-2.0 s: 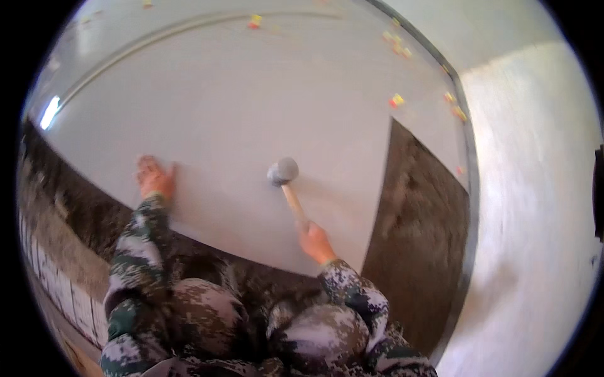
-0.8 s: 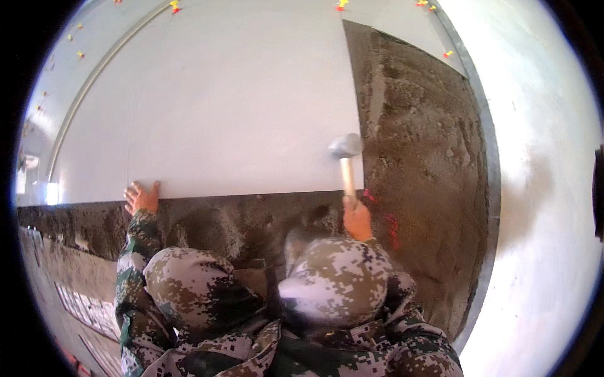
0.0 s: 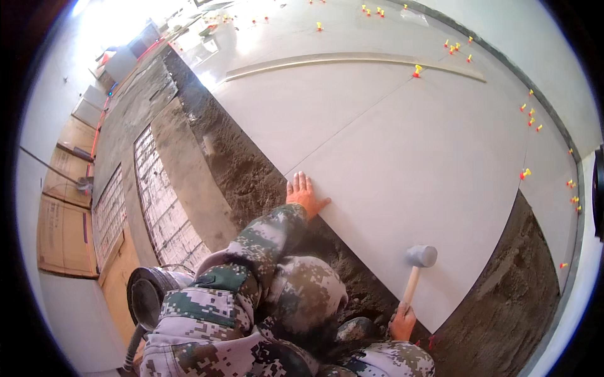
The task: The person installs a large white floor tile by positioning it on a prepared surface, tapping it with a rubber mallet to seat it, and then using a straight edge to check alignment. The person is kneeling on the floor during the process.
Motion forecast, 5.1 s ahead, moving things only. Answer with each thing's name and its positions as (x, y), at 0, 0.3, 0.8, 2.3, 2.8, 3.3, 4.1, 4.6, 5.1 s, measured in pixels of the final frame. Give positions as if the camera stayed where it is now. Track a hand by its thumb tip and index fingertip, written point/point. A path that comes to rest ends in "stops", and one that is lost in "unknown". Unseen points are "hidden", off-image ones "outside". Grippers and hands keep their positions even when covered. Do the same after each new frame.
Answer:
rubber mallet with wooden handle: (415, 273) (425, 258) (418, 232) (414, 317) outside outside hidden hidden hidden
long aluminum straight edge: (354, 57) (354, 57) (354, 57) (354, 57) (354, 57) (354, 57) (354, 57) (354, 57) (370, 53)
left hand: (328, 199)/(306, 175) (314, 185)/(288, 170) (368, 204)/(359, 175) (336, 208)/(330, 205) (332, 192)/(329, 196) (344, 207)/(341, 208) (319, 219)/(311, 214) (306, 131)/(296, 125) (337, 91)/(328, 75)
right hand: (403, 303)/(398, 312) (419, 287)/(408, 298) (412, 263)/(409, 271) (390, 345)/(393, 344) outside outside (441, 301)/(449, 300) (403, 206)/(419, 186) (399, 214)/(413, 195)

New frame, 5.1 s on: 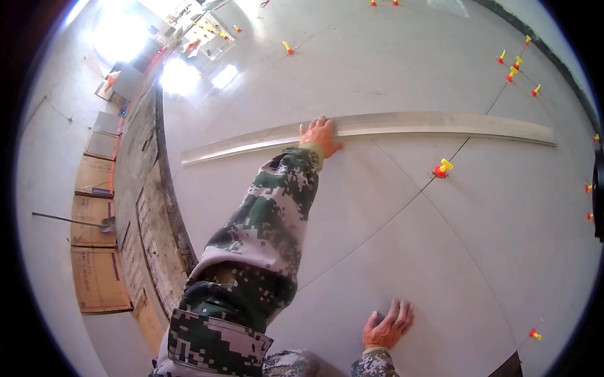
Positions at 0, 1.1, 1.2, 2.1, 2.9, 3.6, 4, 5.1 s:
long aluminum straight edge: (368, 124) (374, 155) (392, 178) (552, 68) outside (521, 69) (539, 89) (537, 55)
left hand: (340, 146)/(329, 120) (343, 175)/(327, 174) (360, 199)/(343, 197) (506, 22)/(507, 23) outside (446, 27)/(448, 22) (442, 18)/(448, 14) (451, 5)/(450, 1)
right hand: (378, 315)/(398, 301) (388, 298)/(410, 285) (399, 288)/(418, 274) unknown

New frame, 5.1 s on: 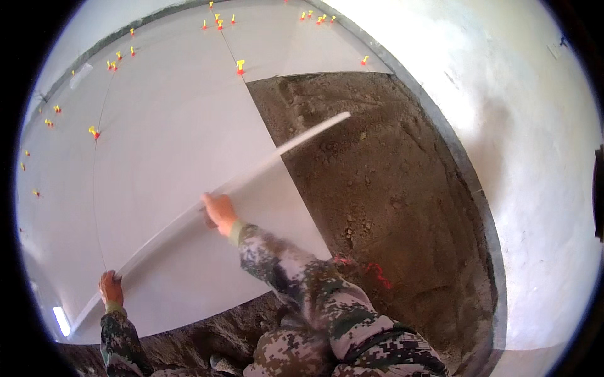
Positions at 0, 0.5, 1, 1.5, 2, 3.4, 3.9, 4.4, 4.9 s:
long aluminum straight edge: (193, 211) (230, 224) (266, 266) (224, 276) (214, 222) (178, 206) (177, 212) (182, 212) (171, 223)
left hand: (118, 279)/(113, 274) (157, 278)/(153, 275) (197, 289)/(194, 287) (135, 310)/(129, 306) (140, 297)/(133, 299) (133, 322)/(129, 324) (134, 330)/(130, 332) (144, 328)/(140, 331) (146, 340)/(143, 342)
right hand: (204, 194)/(208, 209) (262, 187)/(264, 200) (336, 232)/(333, 240) (279, 245)/(287, 268) (239, 180)/(241, 197) (187, 178)/(191, 192) (185, 183)/(190, 199) (192, 177)/(197, 192) (176, 188)/(183, 202)

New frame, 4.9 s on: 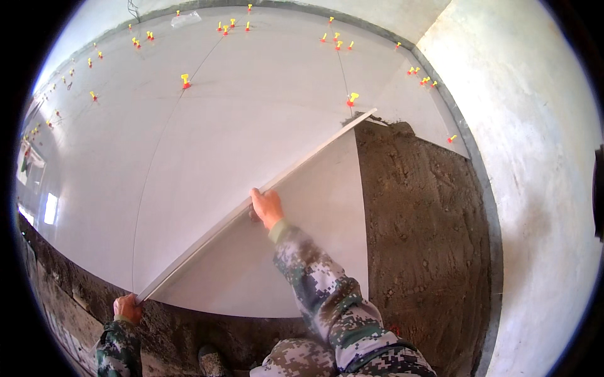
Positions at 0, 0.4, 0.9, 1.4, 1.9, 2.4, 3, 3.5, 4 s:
long aluminum straight edge: (231, 216) (215, 205) (215, 203) (241, 189) (270, 182) (282, 191) (297, 234) (286, 271) (297, 230)
left hand: (140, 304)/(135, 303) (127, 295)/(126, 294) (127, 289)/(124, 287) (130, 284)/(128, 280) (155, 259)/(154, 254) (175, 246)/(175, 243) (169, 261)/(169, 258) (143, 267)/(144, 263) (157, 245)/(153, 240)
right hand: (254, 187)/(256, 204) (242, 179)/(244, 192) (241, 176)/(242, 191) (285, 156)/(284, 168) (310, 153)/(308, 159) (324, 162)/(321, 168) (331, 218)/(327, 224) (312, 266)/(308, 273) (340, 212)/(335, 221)

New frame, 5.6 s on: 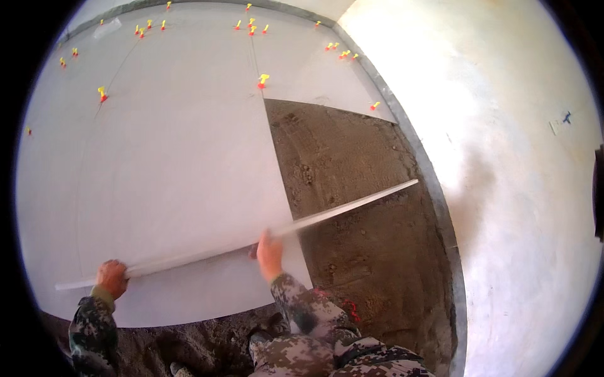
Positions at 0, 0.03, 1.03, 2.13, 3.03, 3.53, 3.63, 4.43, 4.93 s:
long aluminum straight edge: (243, 242) (238, 241) (220, 201) (257, 236) (270, 178) (269, 172) (270, 175) (270, 177) (261, 180)
left hand: (125, 279)/(122, 274) (128, 278)/(124, 274) (132, 285)/(127, 284) (122, 253)/(123, 247) (174, 206)/(167, 204) (180, 213)/(175, 210) (179, 216)/(174, 215) (157, 230)/(152, 229) (142, 242)/(137, 240)
right hand: (265, 232)/(266, 235) (266, 225)/(266, 230) (235, 181)/(233, 196) (279, 226)/(271, 232) (312, 162)/(309, 173) (317, 150)/(313, 158) (316, 152)/(313, 160) (290, 162)/(289, 171) (275, 165)/(274, 176)

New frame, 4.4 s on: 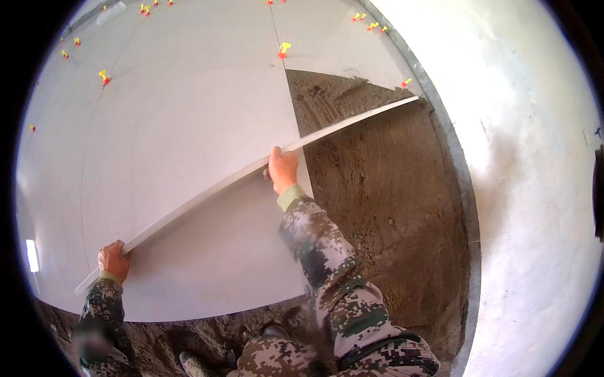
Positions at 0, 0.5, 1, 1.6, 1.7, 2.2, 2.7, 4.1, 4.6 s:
long aluminum straight edge: (245, 172) (237, 174) (230, 180) (227, 176) (219, 176) (207, 189) (196, 185) (242, 161) (260, 210)
left hand: (128, 251)/(122, 251) (118, 263)/(113, 262) (107, 280)/(103, 279) (111, 275)/(108, 268) (107, 280)/(104, 275) (97, 312)/(93, 311) (91, 326)/(88, 322) (118, 233)/(118, 227) (118, 240)/(119, 237)
right hand: (275, 146)/(273, 160) (253, 153)/(252, 169) (229, 166)/(229, 186) (232, 157)/(233, 173) (223, 159)/(225, 178) (181, 184)/(188, 208) (166, 201)/(173, 221) (256, 148)/(252, 161) (269, 201)/(260, 211)

